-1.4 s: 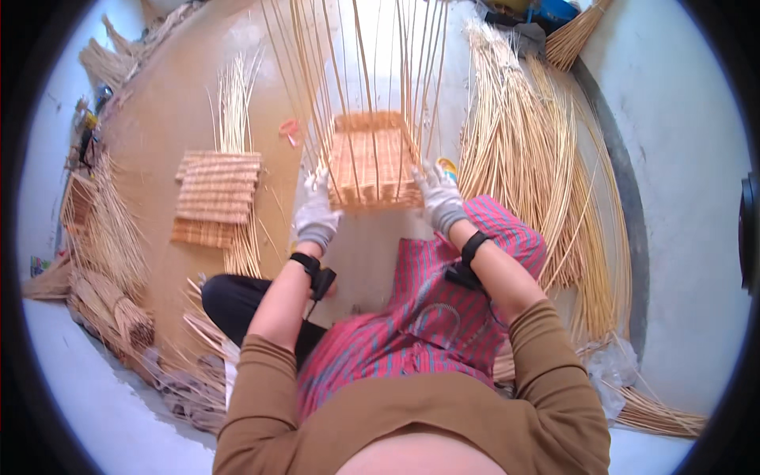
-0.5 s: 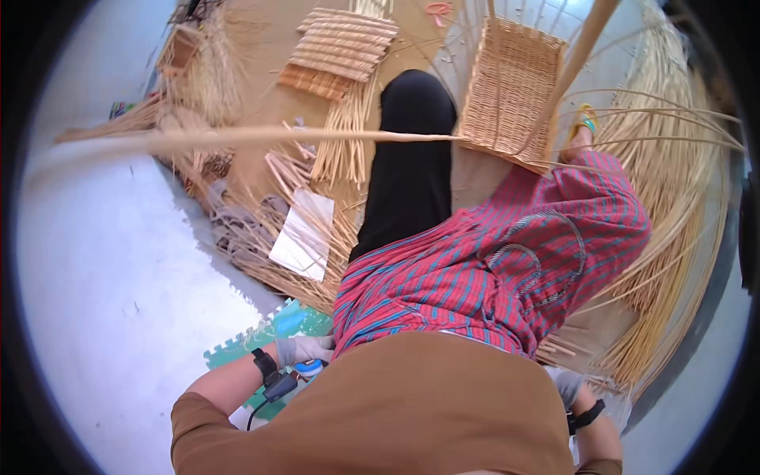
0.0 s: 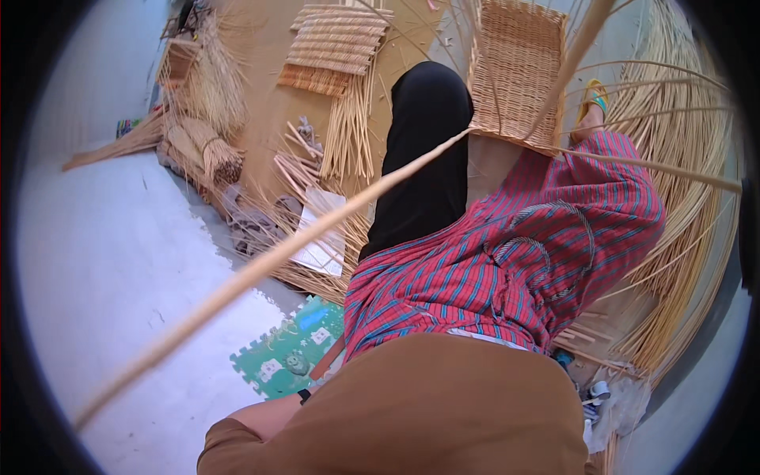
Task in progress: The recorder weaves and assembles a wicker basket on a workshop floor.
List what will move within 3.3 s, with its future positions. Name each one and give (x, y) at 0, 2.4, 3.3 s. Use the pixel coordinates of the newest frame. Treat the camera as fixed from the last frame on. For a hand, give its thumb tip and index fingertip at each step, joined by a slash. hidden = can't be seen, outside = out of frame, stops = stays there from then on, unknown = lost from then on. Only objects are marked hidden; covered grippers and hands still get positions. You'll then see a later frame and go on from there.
left hand: (356, 374)/(362, 367) (321, 338)/(315, 337) (434, 159)/(432, 171)
right hand: (513, 390)/(512, 383) (479, 410)/(474, 391) (646, 216)/(644, 205)

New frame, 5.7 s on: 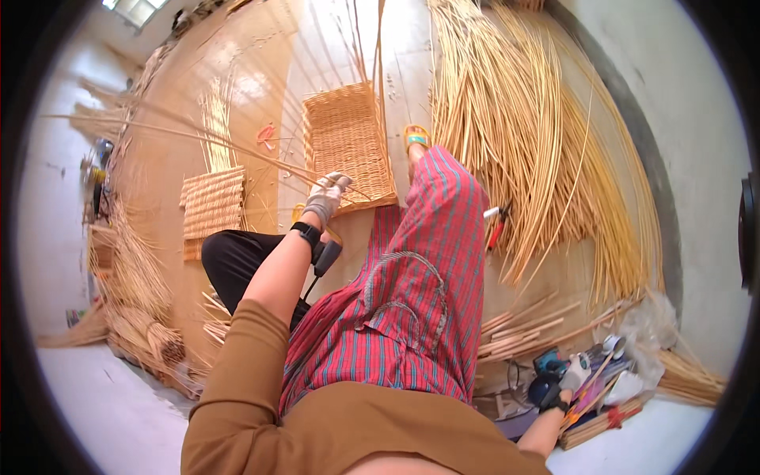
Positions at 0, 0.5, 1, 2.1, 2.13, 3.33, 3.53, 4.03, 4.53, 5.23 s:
rectangular wicker basket with long stakes: (349, 147) (349, 143) (349, 143) (349, 136) (346, 139) (342, 152) (341, 152) (338, 151) (336, 154) (329, 156)
teal and black cordless drill: (547, 366) (551, 287) (411, 233) (438, 188) (437, 189) (444, 186) (445, 185) (442, 185) (442, 185) (450, 163)
left hand: (351, 181)/(352, 179) (417, 280)/(436, 248) (353, 257)/(377, 229) (304, 126)/(315, 130) (304, 125)/(316, 129) (310, 117)/(323, 120) (312, 118)/(322, 121) (313, 121)/(324, 121) (312, 126)/(318, 117) (317, 113)/(327, 115)
right hand: (578, 359)/(585, 358) (541, 298)/(545, 262) (386, 281)/(385, 248) (416, 204)/(425, 200) (417, 203)/(425, 199) (418, 201)/(423, 199) (418, 200)/(423, 200) (416, 199)/(421, 194) (413, 197)/(419, 193) (411, 188)/(413, 186)

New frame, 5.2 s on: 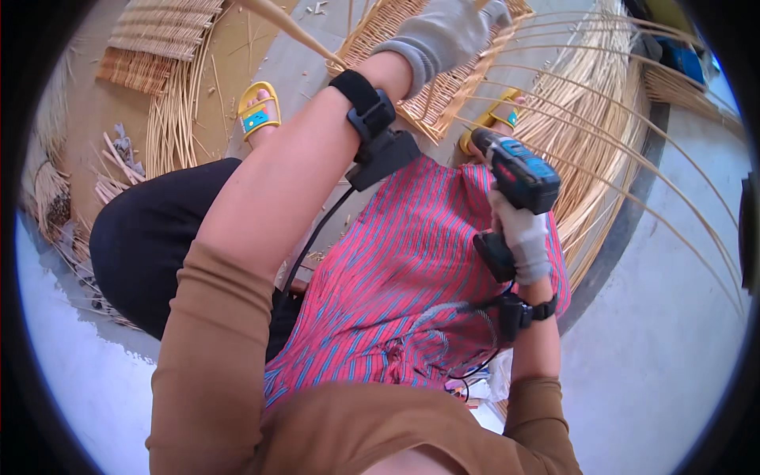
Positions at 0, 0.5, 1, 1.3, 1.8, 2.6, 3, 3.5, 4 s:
rectangular wicker basket with long stakes: (430, 59) (430, 42) (457, 58) (410, 55) (410, 52) stops
teal and black cordless drill: (519, 173) (434, 206) (411, 183) (417, 168) (411, 135) (405, 128) (405, 129) (397, 117) (403, 116)
left hand: (495, 8)/(494, 19) (409, 133)/(333, 68) (551, 217)/(553, 207) (565, 202)/(560, 192) (577, 194)/(577, 178) (579, 215)/(586, 188) (582, 219)/(589, 188) (588, 209)/(590, 187) (592, 209)/(593, 191)
right hand: (490, 195)/(490, 189) (419, 240)/(424, 232) (418, 224)/(411, 219) (398, 194)/(407, 192) (393, 169)/(400, 163) (391, 161)/(395, 154) (390, 161)/(393, 151) (389, 146)/(392, 140) (395, 147)/(397, 143)

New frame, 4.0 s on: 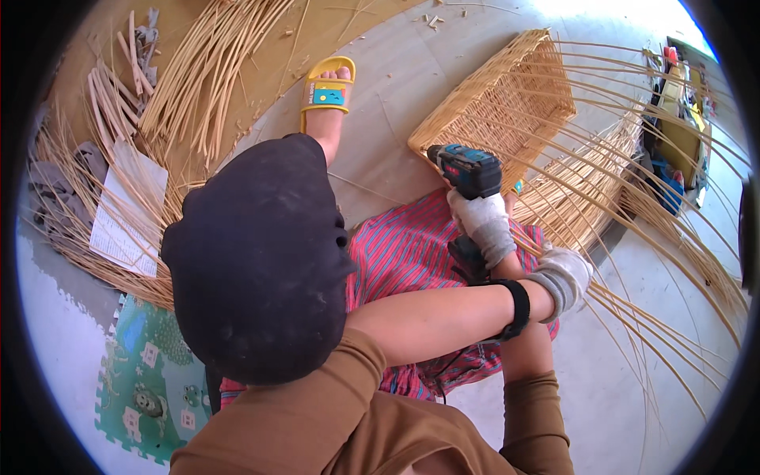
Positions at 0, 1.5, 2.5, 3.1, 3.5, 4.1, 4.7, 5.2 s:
rectangular wicker basket with long stakes: (496, 116) (514, 63) (535, 100) (476, 125) (468, 120) (467, 115) (464, 111) (460, 102)
teal and black cordless drill: (469, 170) (452, 243) (484, 240) (446, 240) (446, 233) (446, 230) (444, 230) (427, 233)
left hand: (570, 291)/(573, 278) outside (573, 117)/(556, 113) (472, 137)/(469, 144) (486, 143)/(483, 144) (487, 143)/(488, 144) (494, 143)/(490, 142) (500, 142)/(494, 136)
right hand: (452, 192)/(452, 187) (440, 272)/(442, 261) (467, 249)/(465, 242) (435, 258)/(439, 247) (434, 253)/(437, 238) (435, 250)/(437, 234) (433, 249)/(436, 238) (421, 250)/(425, 242)

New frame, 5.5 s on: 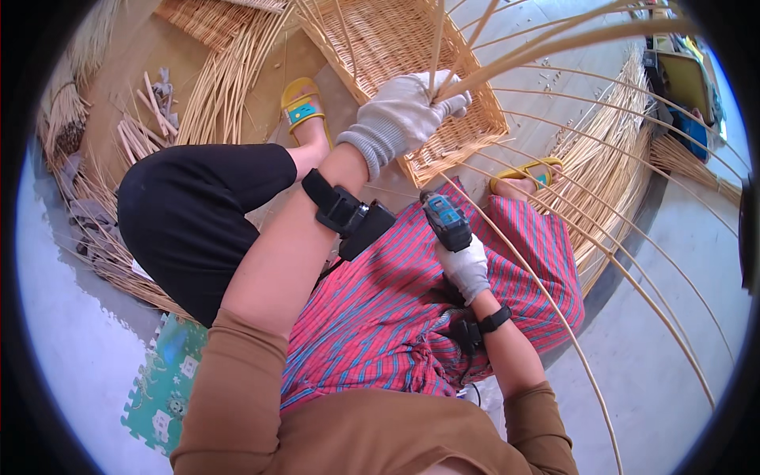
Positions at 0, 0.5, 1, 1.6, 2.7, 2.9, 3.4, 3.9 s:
rectangular wicker basket with long stakes: (401, 69) (397, 69) (403, 71) (395, 91) stops
teal and black cordless drill: (446, 220) (443, 216) (477, 230) (502, 235) (514, 194) (513, 193) (515, 188) (509, 187)
left hand: (463, 102)/(459, 103) (463, 103)/(462, 102) (452, 101)/(458, 98) (381, 110)/(393, 112) (375, 110)/(386, 109) (375, 112)/(385, 110) (376, 107)/(385, 108) (377, 103)/(388, 105)
right hand: (438, 241)/(443, 232) (436, 236)/(442, 228) (455, 254)/(458, 245) (489, 244)/(491, 231) (494, 214)/(494, 207) (494, 214)/(494, 208) (496, 204)/(494, 207) (496, 204)/(495, 195)

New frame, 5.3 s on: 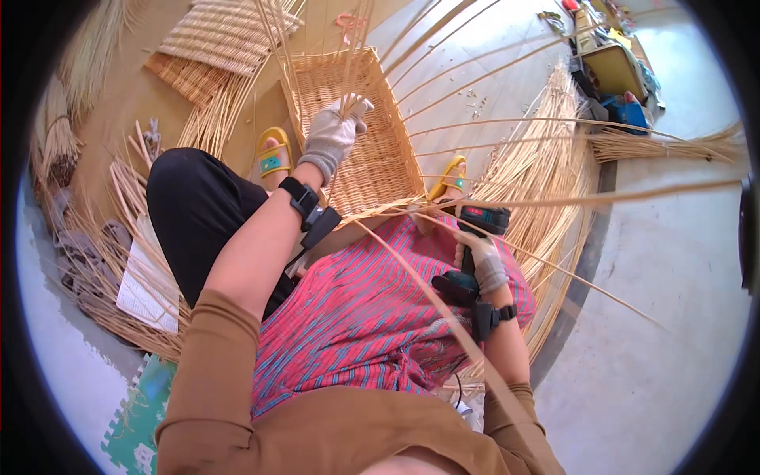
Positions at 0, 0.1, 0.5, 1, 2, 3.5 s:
rectangular wicker basket with long stakes: (354, 137) (363, 127) (387, 101) (441, 154) stops
teal and black cordless drill: (479, 222) (495, 238) (575, 375) (506, 382) (446, 409) (430, 410)
left hand: (366, 108)/(369, 114) (378, 85)/(385, 93) (398, 77)/(362, 44) (547, 380)/(591, 352) outside (443, 111)/(436, 88)
right hand: (457, 233)/(457, 239) (473, 244)/(471, 252) (535, 356)/(530, 347) (466, 357)/(500, 338) (430, 405)/(434, 401) (399, 294)/(399, 290)

